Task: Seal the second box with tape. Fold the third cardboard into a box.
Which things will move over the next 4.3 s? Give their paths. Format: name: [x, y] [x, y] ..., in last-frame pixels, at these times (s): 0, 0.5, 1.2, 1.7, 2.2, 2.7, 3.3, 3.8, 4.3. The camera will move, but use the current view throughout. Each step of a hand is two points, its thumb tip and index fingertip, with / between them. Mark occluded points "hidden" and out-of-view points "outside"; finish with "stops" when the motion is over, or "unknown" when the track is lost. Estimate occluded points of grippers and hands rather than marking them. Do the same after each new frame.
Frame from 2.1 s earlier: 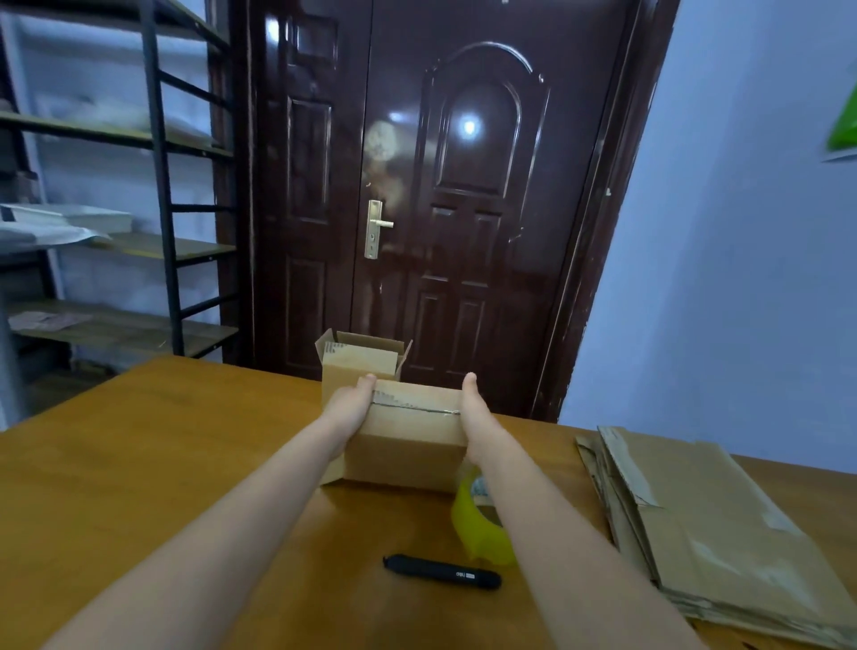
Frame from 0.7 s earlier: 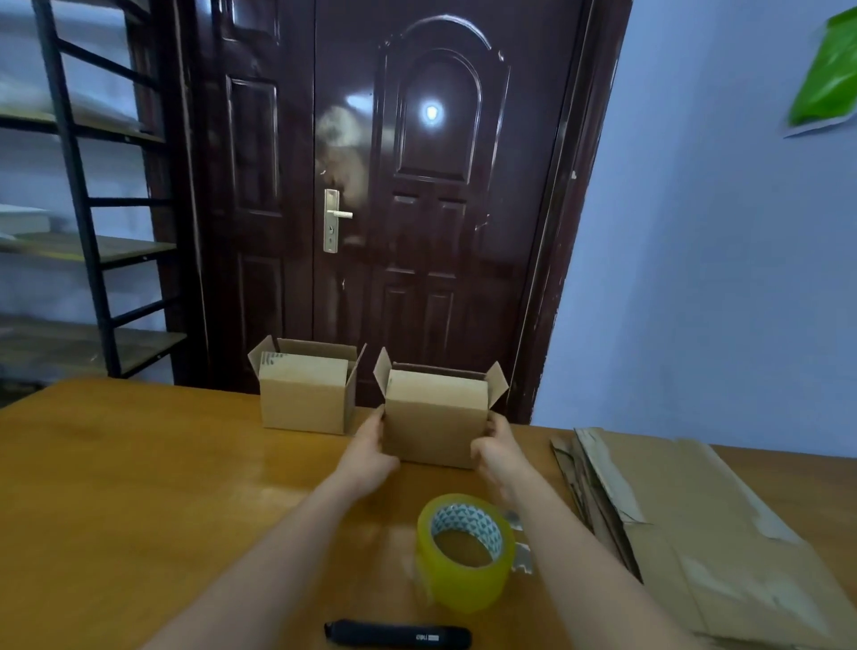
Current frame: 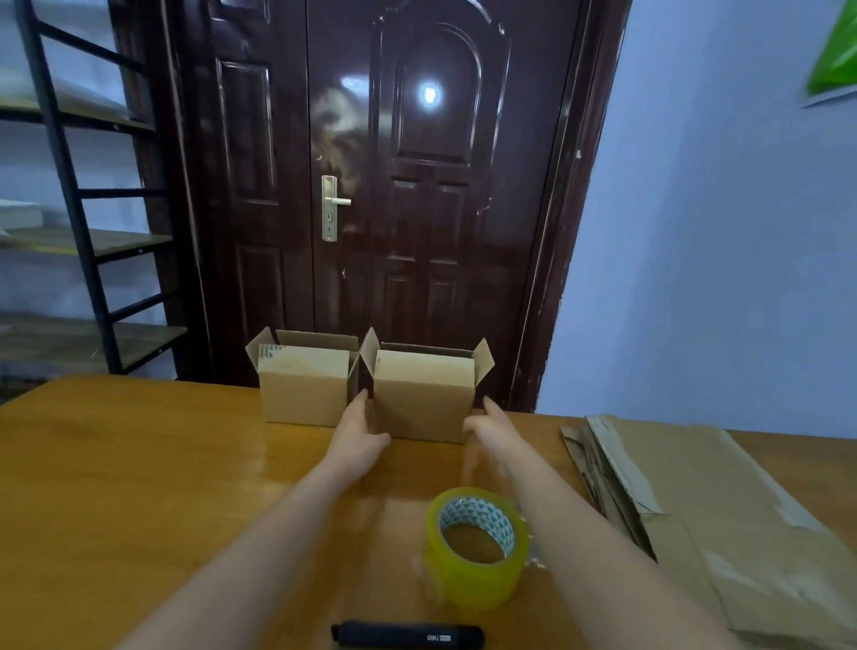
foldable cardboard box with old tape marks: [723, 523] [723, 523] [712, 516] [706, 515] [699, 443] [518, 289] [310, 445] [307, 442] [311, 438]
left hand: [386, 434]/[364, 387] [462, 436]/[452, 399] [653, 488]/[627, 447] [665, 484]/[641, 487] [672, 382]/[636, 354] [514, 247]/[491, 181] [271, 399]/[313, 365] [186, 385]/[141, 353] [231, 382]/[257, 357]
right hand: [465, 430]/[484, 398] [560, 406]/[558, 383] [805, 490]/[808, 472] [804, 507]/[816, 510] [818, 436]/[811, 439] [610, 357]/[600, 353] [411, 382]/[429, 364] [421, 352]/[419, 336] [388, 366]/[374, 359]

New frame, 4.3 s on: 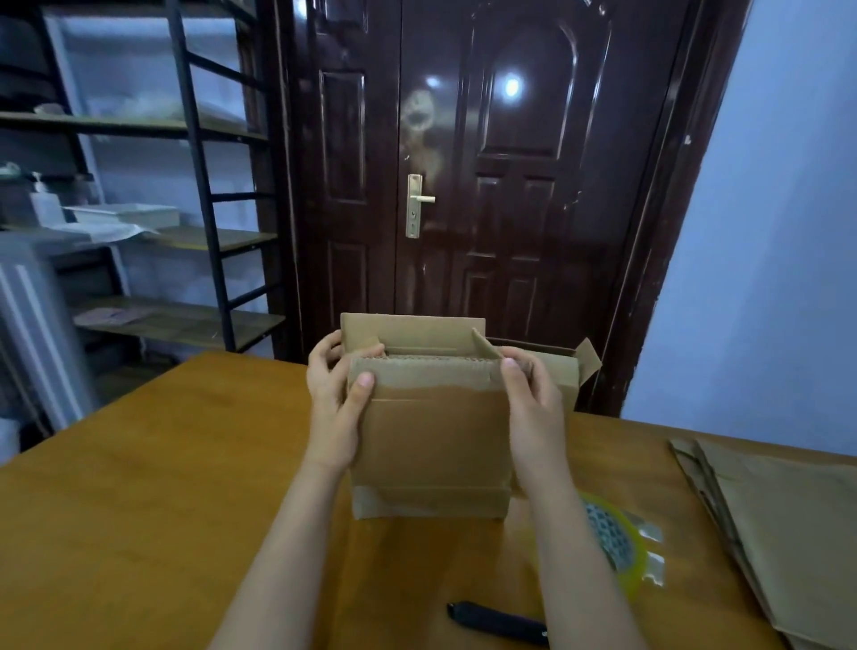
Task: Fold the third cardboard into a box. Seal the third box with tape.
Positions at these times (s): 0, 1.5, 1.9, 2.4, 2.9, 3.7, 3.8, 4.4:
foldable cardboard box with old tape marks: [428, 422] [424, 431] [431, 436] [427, 443] [427, 452] [419, 446] [418, 450] [424, 442]
yellowish roll of clear packing tape: [605, 547] [605, 547] [605, 547] [605, 547] [582, 539] [480, 340] [475, 338] [446, 327]
left hand: [371, 364]/[386, 343] [393, 363]/[420, 352] [432, 371]/[435, 348] [430, 375]/[427, 361] [434, 373]/[422, 363] [360, 277]/[419, 346] [403, 291]/[424, 350] [389, 328]/[396, 320]
right hand: [506, 359]/[491, 351] [484, 376]/[471, 358] [484, 376]/[468, 363] [580, 420]/[559, 411] [589, 568]/[579, 516] [433, 305]/[437, 309] [427, 304]/[431, 309] [452, 263]/[467, 306]

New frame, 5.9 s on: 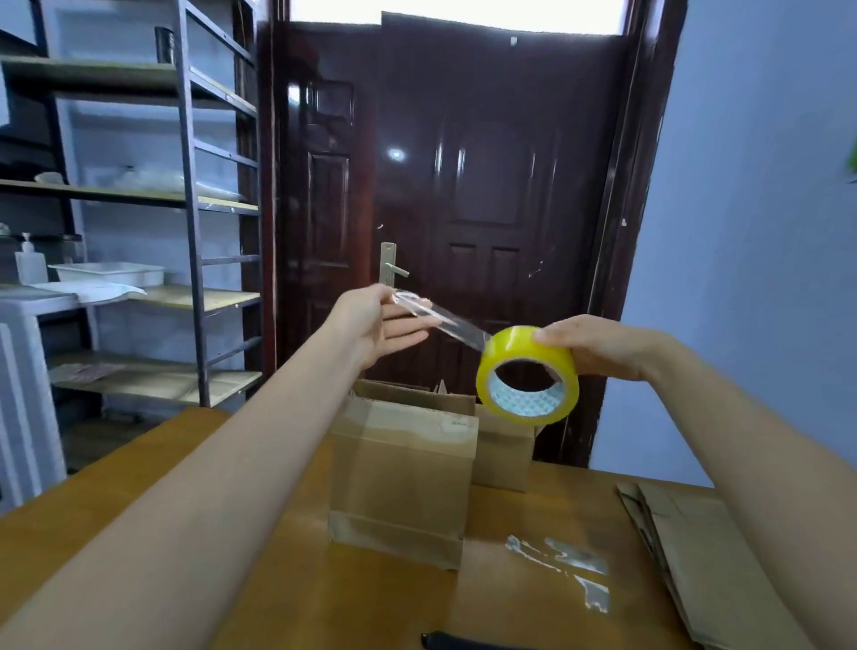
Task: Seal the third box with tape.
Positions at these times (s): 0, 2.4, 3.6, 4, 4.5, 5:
yellowish roll of clear packing tape: [528, 377] [505, 434] [526, 432] [516, 436] [503, 455] [505, 455]
left hand: [393, 295]/[423, 301] [354, 385]/[359, 388] [340, 398]/[342, 389] [334, 401]/[343, 399] [337, 386]/[356, 396] [346, 350]/[356, 367]
right hand: [524, 339]/[531, 361] [457, 392]/[493, 400] [503, 381]/[509, 409] [492, 386]/[498, 412] [489, 408]/[509, 429] [488, 409]/[508, 429]

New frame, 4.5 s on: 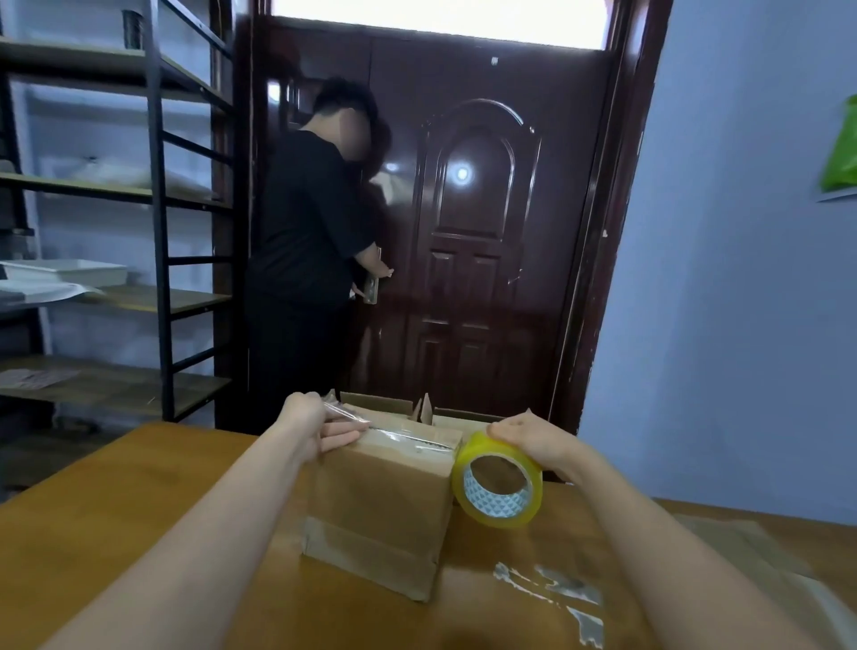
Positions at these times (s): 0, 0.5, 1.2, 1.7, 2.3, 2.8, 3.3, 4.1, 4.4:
foldable cardboard box with old tape marks: [382, 501] [383, 499] [381, 500] [383, 497] [387, 499] [398, 521] [394, 523] [402, 551] [399, 553]
yellowish roll of clear packing tape: [497, 480] [505, 474] [501, 476] [504, 477] [506, 486] [530, 505] [526, 502] [529, 540] [527, 540]
left hand: [316, 402]/[337, 412] [327, 363]/[337, 383] [320, 381]/[325, 398] [315, 404]/[317, 416] [337, 426]/[333, 440] [327, 445]/[334, 453] [397, 428]/[396, 412] [447, 472]/[457, 476] [465, 488]/[468, 459]
right hand: [481, 427]/[503, 450] [479, 429]/[502, 451] [480, 432]/[503, 454] [483, 433]/[502, 454] [491, 441]/[507, 465] [502, 450]/[523, 471] [499, 445]/[521, 466] [496, 482]/[512, 509] [501, 488]/[503, 512]

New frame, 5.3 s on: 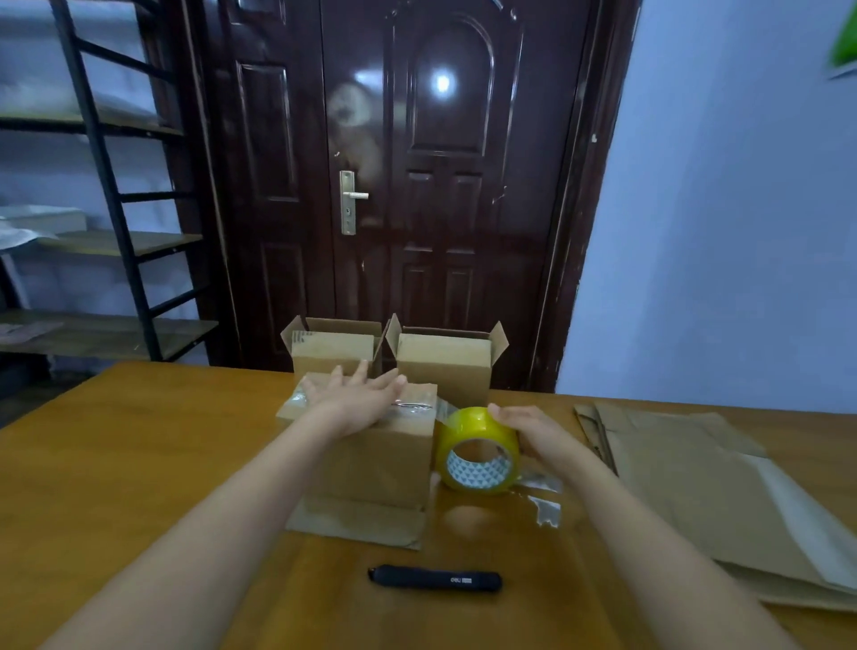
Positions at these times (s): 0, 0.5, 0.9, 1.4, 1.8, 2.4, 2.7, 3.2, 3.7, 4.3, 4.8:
yellowish roll of clear packing tape: [478, 450] [521, 467] [501, 477] [501, 477] [501, 477] [524, 469] [518, 465] [519, 461] [516, 456] [510, 457] [490, 455]
black utility knife: [435, 579] [435, 579] [435, 579] [428, 574] [486, 510] [495, 477] [488, 468] [488, 474] [475, 458] [471, 522] [409, 573]
left hand: [407, 382]/[396, 366] [406, 387]/[397, 366] [407, 387]/[394, 369] [403, 390]/[436, 365] [427, 398]/[462, 420] [426, 398]/[496, 414] [425, 388]/[490, 413] [451, 408]/[495, 423] [448, 406]/[491, 420] [444, 407]/[490, 420] [448, 393]/[475, 395]
right hand: [484, 408]/[479, 420] [492, 395]/[518, 429] [530, 391]/[524, 394] [434, 581]/[422, 561] [497, 521]/[486, 532] [494, 499]/[480, 471] [492, 485]/[488, 451] [495, 487]/[485, 466] [481, 460]/[475, 441] [475, 532]/[467, 536] [424, 581]/[391, 539]

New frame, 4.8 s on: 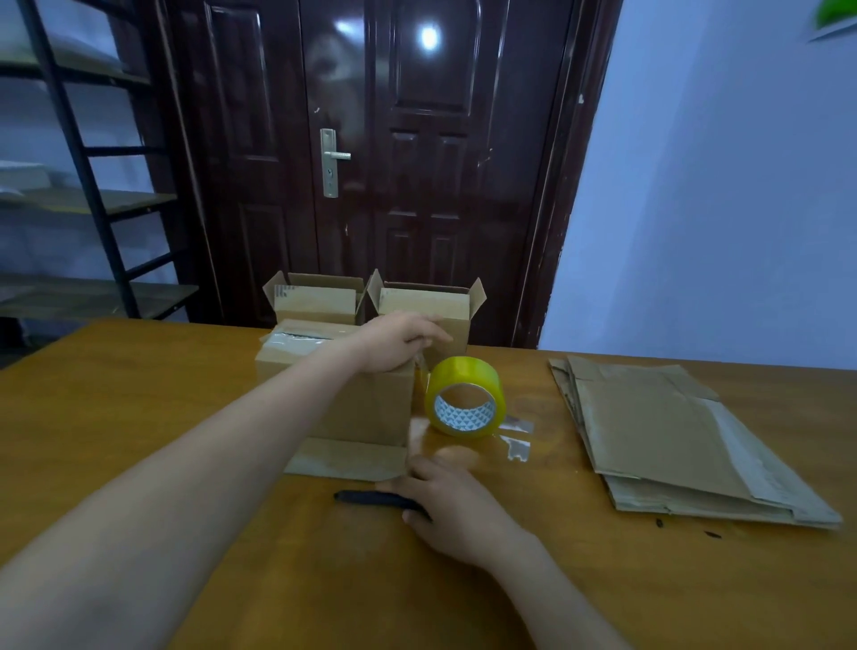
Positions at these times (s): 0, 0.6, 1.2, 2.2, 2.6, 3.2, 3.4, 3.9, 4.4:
foldable cardboard box with old tape marks: [345, 402] [344, 407] [341, 408] [337, 412] [337, 409] [336, 409] [335, 409] [325, 407] [328, 412]
yellowish roll of clear packing tape: [465, 397] [492, 399] [510, 400] [465, 444] [446, 490] stops
left hand: [426, 339]/[452, 342] [413, 355]/[425, 346] [408, 357]/[420, 358] [404, 360]/[409, 376] [404, 359]/[411, 376] [403, 358]/[416, 375] [401, 355]/[424, 335] [312, 293]/[288, 266] [312, 334]/[283, 341]
right hand: [401, 503]/[371, 469] [418, 385]/[438, 347] [461, 363]/[457, 353] [468, 385]/[447, 391] [381, 475]/[373, 485] [359, 465]/[361, 475] [374, 415]/[371, 440] [386, 305]/[384, 288] [354, 346]/[401, 314]

